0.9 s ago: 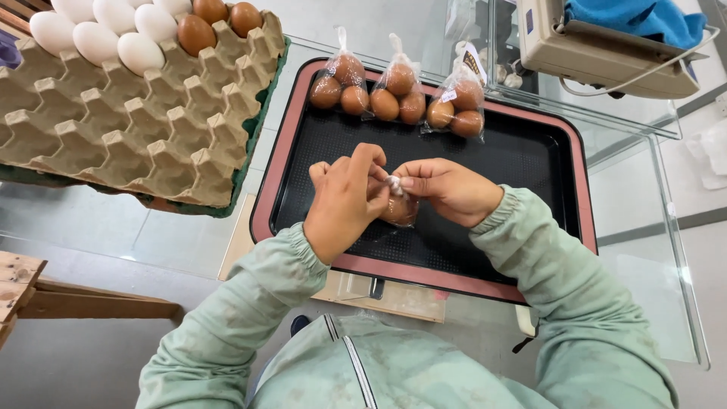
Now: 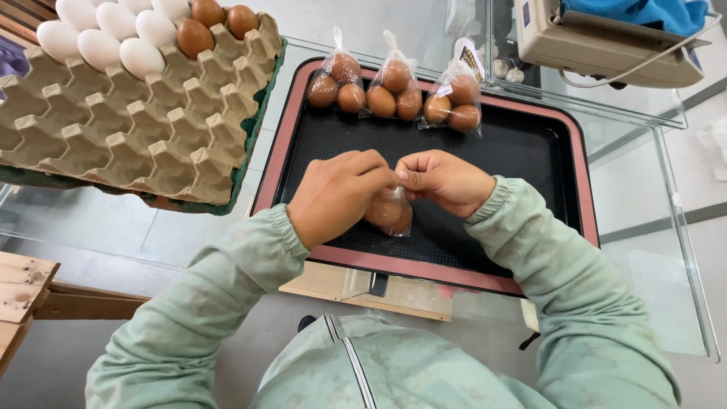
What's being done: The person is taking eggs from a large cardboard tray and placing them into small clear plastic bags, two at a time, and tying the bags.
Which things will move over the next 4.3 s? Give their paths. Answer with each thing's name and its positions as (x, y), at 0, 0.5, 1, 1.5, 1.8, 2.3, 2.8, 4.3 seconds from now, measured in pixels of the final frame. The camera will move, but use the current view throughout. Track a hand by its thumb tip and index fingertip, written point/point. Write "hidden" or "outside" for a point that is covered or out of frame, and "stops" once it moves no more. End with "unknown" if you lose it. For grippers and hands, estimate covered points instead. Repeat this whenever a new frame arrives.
clear plastic bag of brown eggs: (390, 210) (392, 200) (378, 206) (496, 161) (528, 119) (504, 113) stops
left hand: (381, 172)/(388, 184) (378, 200)/(377, 204) (380, 159)/(381, 167) (309, 179)/(308, 171) (287, 196)/(288, 195) (286, 200)/(289, 201) (286, 202)/(289, 203) (290, 209)/(294, 210)
right hand: (393, 175)/(402, 189) (395, 148)/(402, 165) (384, 181)/(379, 179) (508, 122)/(504, 132) (543, 82)/(541, 90) (512, 78)/(512, 84) (492, 59)/(495, 50) (584, 243)/(582, 239)

